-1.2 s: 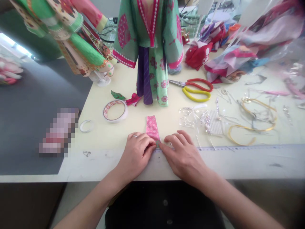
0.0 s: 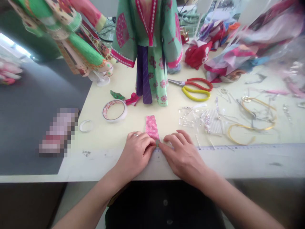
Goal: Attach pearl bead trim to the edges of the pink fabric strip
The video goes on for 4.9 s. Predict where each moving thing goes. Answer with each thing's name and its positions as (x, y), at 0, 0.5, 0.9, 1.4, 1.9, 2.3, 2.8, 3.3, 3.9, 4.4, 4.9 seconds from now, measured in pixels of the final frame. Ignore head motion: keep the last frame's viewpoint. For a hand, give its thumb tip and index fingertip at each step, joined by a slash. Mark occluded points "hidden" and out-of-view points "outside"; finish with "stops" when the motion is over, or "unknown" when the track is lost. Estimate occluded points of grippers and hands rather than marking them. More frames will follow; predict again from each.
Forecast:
left hand: (154, 144)/(155, 148) (151, 147)/(155, 145) (148, 152)/(154, 147) (159, 164)/(156, 146) (158, 164)/(155, 143) (154, 163)/(152, 145) (152, 163)/(152, 144) (153, 169)/(154, 148) (155, 171)/(157, 150) (152, 168)/(155, 154) (144, 164)/(142, 144)
right hand: (167, 149)/(158, 144) (167, 149)/(159, 144) (167, 149)/(158, 145) (165, 150)/(159, 146) (166, 150)/(159, 146) (168, 150)/(158, 145) (166, 151)/(158, 145) (160, 155)/(154, 145) (163, 156)/(158, 143) (211, 187)/(203, 179) (219, 195)/(207, 187)

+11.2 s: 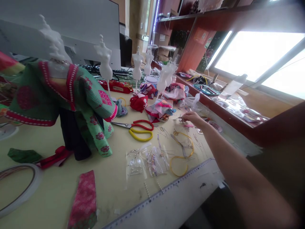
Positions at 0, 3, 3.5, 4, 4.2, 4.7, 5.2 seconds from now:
right hand: (180, 116)/(180, 115) outside outside outside outside outside outside

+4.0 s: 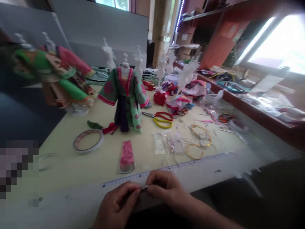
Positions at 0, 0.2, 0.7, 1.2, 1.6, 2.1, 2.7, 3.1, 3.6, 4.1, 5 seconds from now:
short pearl bead trim: (144, 188) (142, 190) (143, 189) (141, 185) (142, 187) (142, 194) (145, 184) (145, 184) (172, 202) (174, 184) (146, 179)
small dark beaded fabric scrap: (142, 189) (142, 190) (144, 191) (142, 184) (143, 187) (131, 190) (132, 190) (123, 189) (153, 180) (179, 172) (179, 172)
left hand: (139, 191)/(140, 200) (138, 189)/(141, 197) (140, 189)/(140, 205) (135, 186)/(138, 195) (135, 189)/(137, 200) (120, 189)/(124, 197) (120, 189)/(125, 191) (111, 186)/(117, 186) (164, 173)/(169, 173) (164, 179)/(169, 176) (144, 174)/(142, 183)
right hand: (145, 189)/(147, 192) (144, 190)/(146, 195) (146, 181)/(144, 193) (137, 195)/(140, 196) (138, 193)/(143, 197) (140, 198)/(145, 201) (145, 187)/(149, 191) (145, 186)/(149, 190) (174, 205)/(176, 206) (175, 188)/(179, 192) (147, 183)/(148, 185)

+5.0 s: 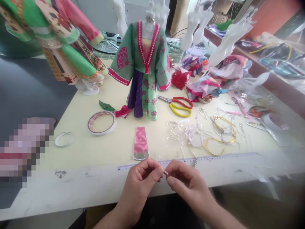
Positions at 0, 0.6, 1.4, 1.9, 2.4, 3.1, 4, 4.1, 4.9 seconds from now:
short pearl bead trim: (165, 173) (158, 174) (144, 161) stops
left hand: (163, 167)/(160, 175) (156, 169)/(153, 176) (139, 178)/(144, 169) (141, 179)/(144, 170) stops
right hand: (167, 177)/(166, 179) (158, 172)/(159, 178) (153, 156)/(149, 160) stops

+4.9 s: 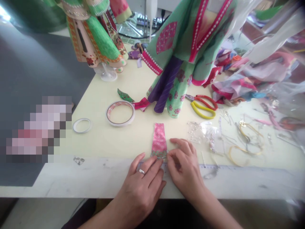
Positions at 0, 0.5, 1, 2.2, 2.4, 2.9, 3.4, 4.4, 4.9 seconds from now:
left hand: (162, 179)/(165, 171) (162, 180)/(166, 171) (162, 179)/(166, 170) (164, 181)/(169, 166) (165, 181)/(169, 166) (166, 181)/(168, 169) (166, 182)/(168, 167) (153, 188)/(158, 185) (164, 186)/(168, 175)
right hand: (173, 155)/(169, 159) (173, 156)/(169, 160) (173, 156)/(169, 160) (172, 155)/(169, 160) (172, 155)/(169, 160) (172, 155)/(168, 156) (178, 161)/(170, 159) (176, 163)/(167, 159) (179, 161)/(172, 157)

